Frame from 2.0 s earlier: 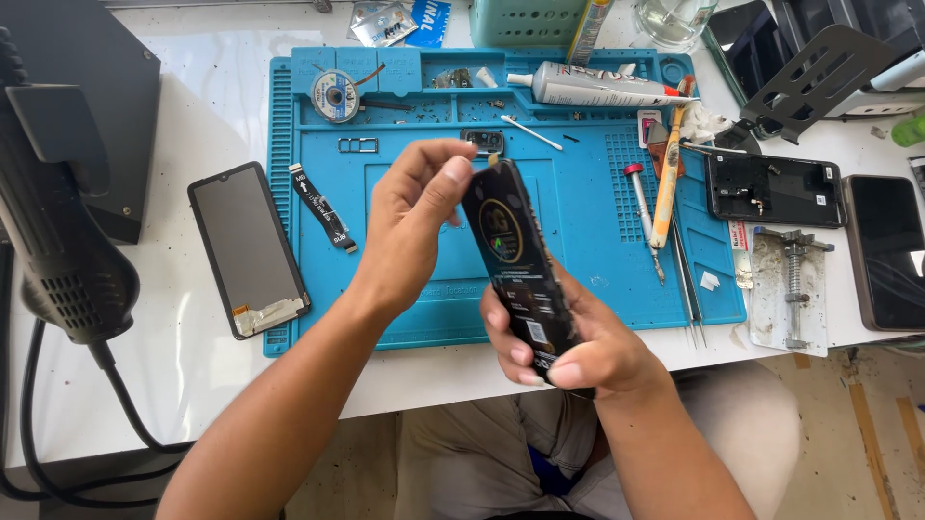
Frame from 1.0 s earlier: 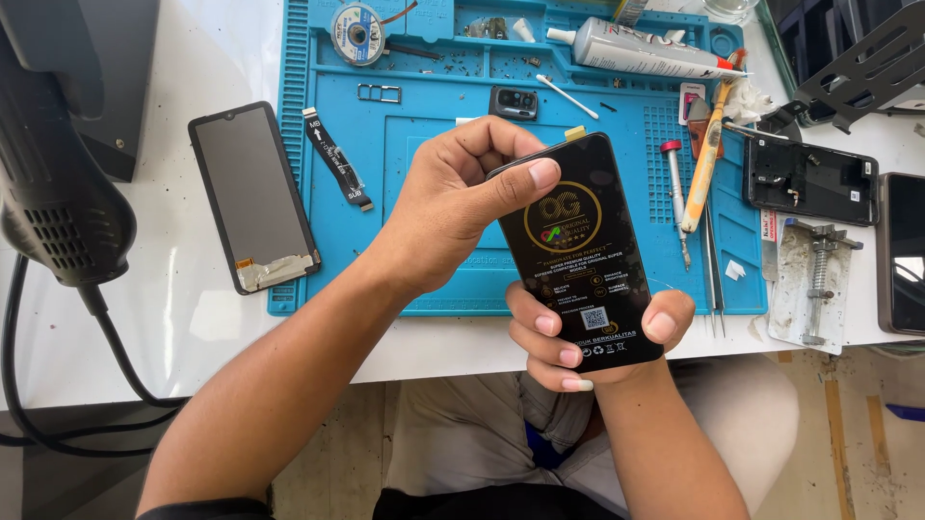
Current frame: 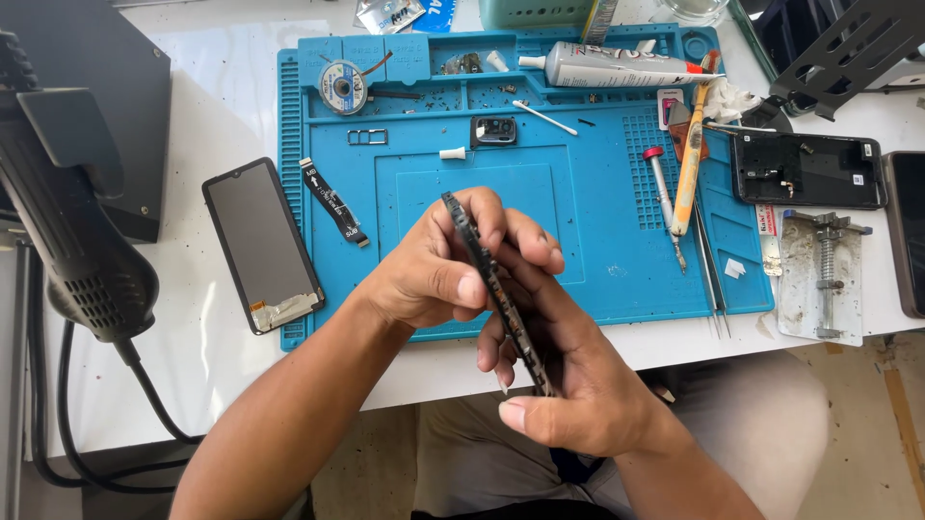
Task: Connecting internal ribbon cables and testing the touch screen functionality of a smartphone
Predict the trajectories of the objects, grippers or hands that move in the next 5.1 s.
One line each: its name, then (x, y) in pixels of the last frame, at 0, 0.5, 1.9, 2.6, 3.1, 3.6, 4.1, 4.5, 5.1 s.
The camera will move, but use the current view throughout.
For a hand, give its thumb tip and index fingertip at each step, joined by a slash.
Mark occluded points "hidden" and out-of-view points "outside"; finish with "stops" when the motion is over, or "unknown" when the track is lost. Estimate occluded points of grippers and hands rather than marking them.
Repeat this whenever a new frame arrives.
black smartphone with printed screen film: (500, 296) (511, 295) (491, 232) (510, 248) (507, 252) (507, 269) stops
left hand: (481, 286)/(490, 248) (496, 301)/(504, 260) (494, 168)/(490, 180) (515, 189)/(506, 198) (527, 202)/(518, 204) (530, 223)/(524, 217) stops
right hand: (508, 406)/(497, 246) (521, 401)/(505, 256) (518, 304)/(501, 305) (569, 247)/(548, 241) (550, 269)/(544, 262) (551, 274)/(542, 277) stops

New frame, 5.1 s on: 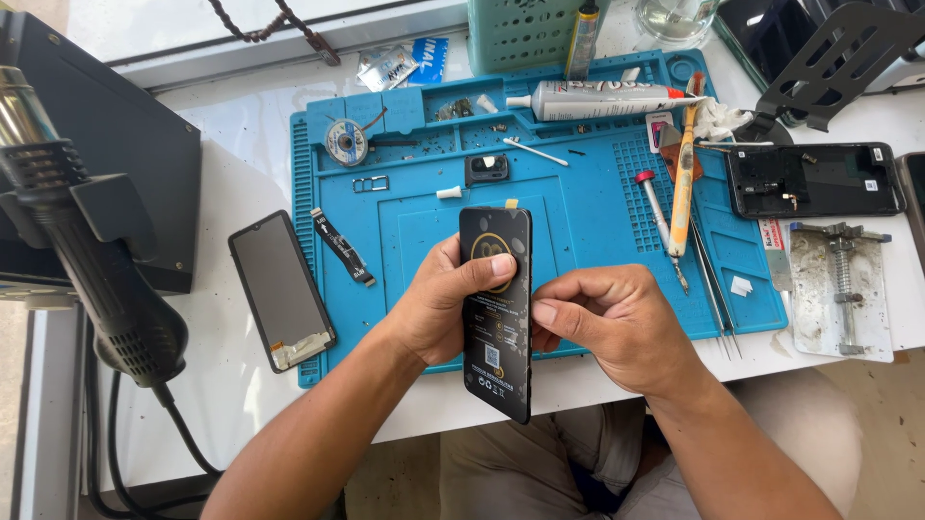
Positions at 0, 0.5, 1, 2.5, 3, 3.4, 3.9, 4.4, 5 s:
black smartphone with printed screen film: (496, 311) (497, 310) (499, 309) (500, 305) (480, 266) (484, 257) (484, 259) (475, 262) (458, 282)
left hand: (515, 263)/(510, 254) (515, 266)/(510, 257) (513, 265)/(508, 259) (517, 260)/(507, 256) (481, 220)/(481, 217) (455, 219)/(478, 204) (460, 222)/(478, 211) (464, 215)/(470, 210) (436, 230)/(457, 230)
right hand: (534, 309)/(527, 315) (533, 312)/(526, 314) (543, 312)/(537, 312) (543, 308)/(538, 306) (521, 316)/(513, 279) (523, 300)/(515, 265) (519, 301)/(512, 267) (517, 306)/(509, 271) (477, 399)/(485, 316)

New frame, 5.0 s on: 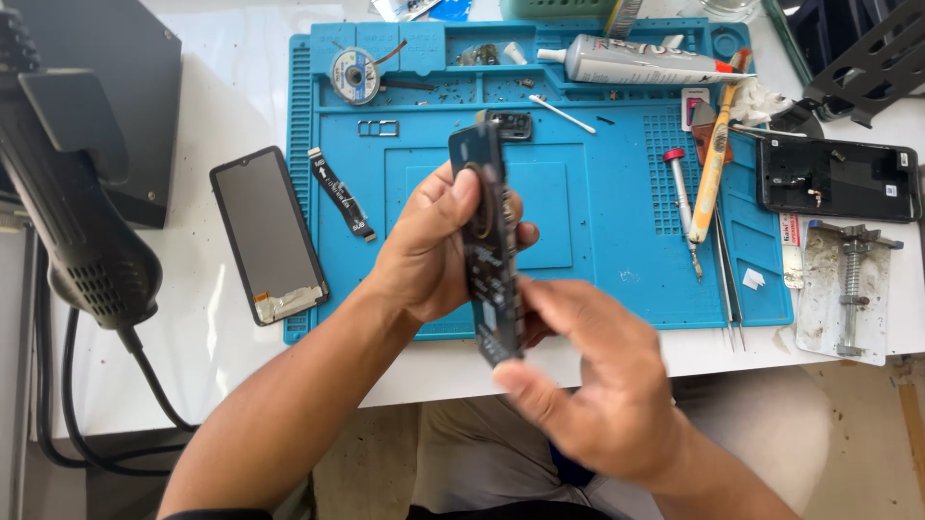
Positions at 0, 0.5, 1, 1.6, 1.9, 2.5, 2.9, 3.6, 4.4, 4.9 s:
black smartphone with printed screen film: (488, 243) (471, 269) (485, 258) (494, 228) (500, 243) (497, 233) (507, 248) (515, 276) (512, 255) (506, 244)
left hand: (470, 182)/(486, 186) (452, 197)/(485, 173) (463, 178)/(474, 201) (485, 161)/(493, 155) (496, 172)/(508, 166) (509, 187)/(497, 166) (513, 199)/(519, 171) (528, 230)/(538, 202) (521, 222)/(519, 197) (518, 211)/(509, 195)
right hand: (502, 372)/(516, 283) (456, 421)/(491, 303) (486, 398)/(512, 291) (533, 314)/(525, 250) (541, 311)/(535, 274) (542, 281)/(531, 263) (579, 266)/(562, 233) (561, 298)/(555, 282) (572, 276)/(563, 248) (562, 254)/(548, 234)

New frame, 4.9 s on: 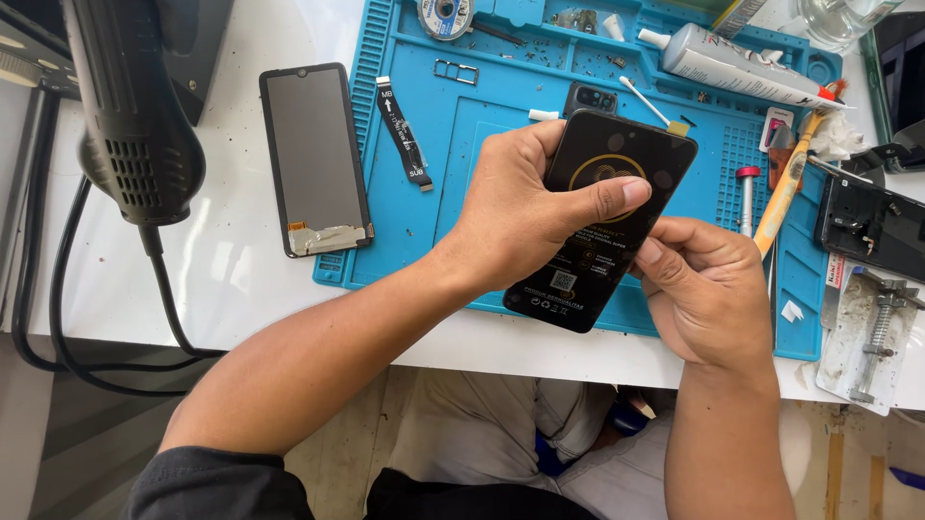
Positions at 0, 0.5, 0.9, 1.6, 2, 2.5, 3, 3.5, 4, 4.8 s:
black smartphone with printed screen film: (596, 224) (592, 213) (592, 206) (591, 204) (611, 205) (620, 213) (621, 213) (611, 219) stops
left hand: (644, 190)/(624, 172) (637, 169)/(616, 148) (634, 157)/(614, 140) (634, 149)/(610, 135) (610, 115)/(615, 154) (618, 136)/(609, 178) (617, 136)/(612, 178) (625, 146)/(633, 177) stops
right hand: (645, 247)/(630, 223) (619, 266)/(620, 220) (625, 283)/(634, 180) (604, 305)/(574, 228) (595, 323)/(584, 220) (607, 332)/(594, 222) (611, 335)/(593, 225) (610, 346)/(582, 239) (615, 350)/(585, 235) (605, 324)/(582, 244)

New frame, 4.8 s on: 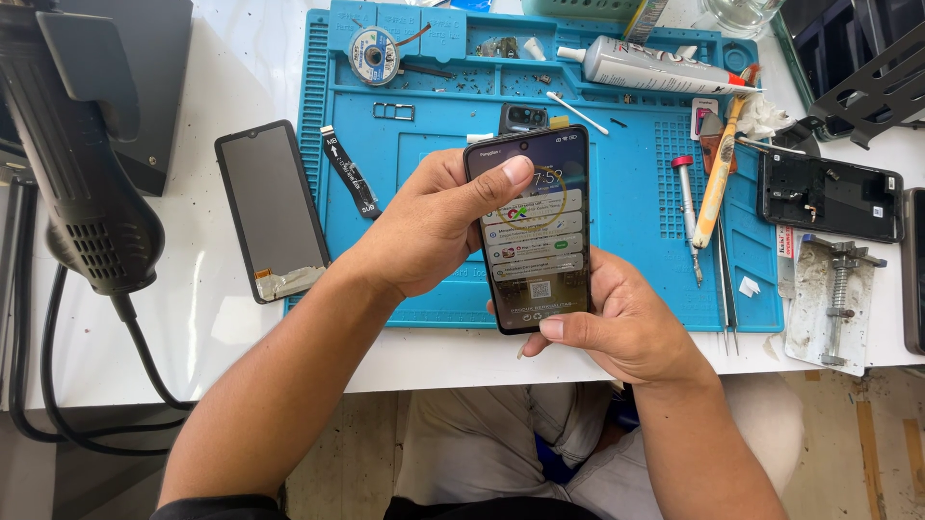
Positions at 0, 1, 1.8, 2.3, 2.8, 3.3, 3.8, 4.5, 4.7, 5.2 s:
left hand: (522, 166)/(544, 193) (484, 119)/(545, 165) (483, 126)/(560, 141) (486, 129)/(562, 144) (488, 126)/(555, 159) stops
right hand: (543, 327)/(519, 255) (550, 291)/(521, 251) (606, 258)/(529, 229) (599, 265)/(527, 235) (589, 267)/(520, 245) (580, 266)/(519, 248) (577, 264)/(519, 255) stops

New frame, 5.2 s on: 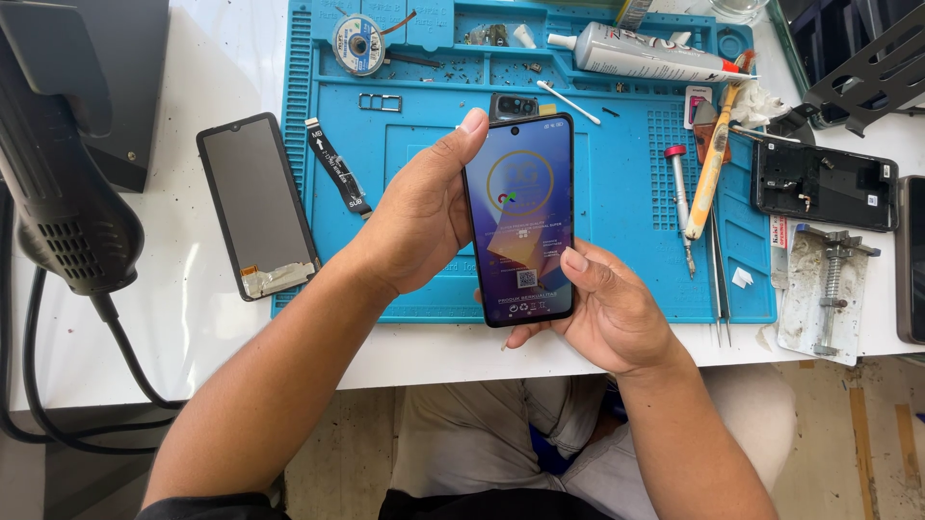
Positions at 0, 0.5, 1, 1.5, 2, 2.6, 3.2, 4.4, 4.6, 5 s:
black smartphone with printed screen film: (520, 221) (521, 220) (522, 220) (522, 220) (521, 220) (521, 221) (531, 215) (553, 200) stops
left hand: (479, 119)/(540, 144) (479, 118)/(542, 140) (481, 116)/(539, 142) (479, 116)/(535, 137) (474, 117)/(535, 137) (478, 117)/(538, 134) (530, 184)/(545, 152) (572, 237)/(553, 168) stops
right hand: (564, 257)/(508, 251) (564, 259)/(507, 247) (566, 256)/(510, 246) (565, 256)/(510, 245) (565, 256)/(510, 245) (564, 257)/(508, 246) (571, 261)/(519, 226) (602, 236)/(528, 214) stops

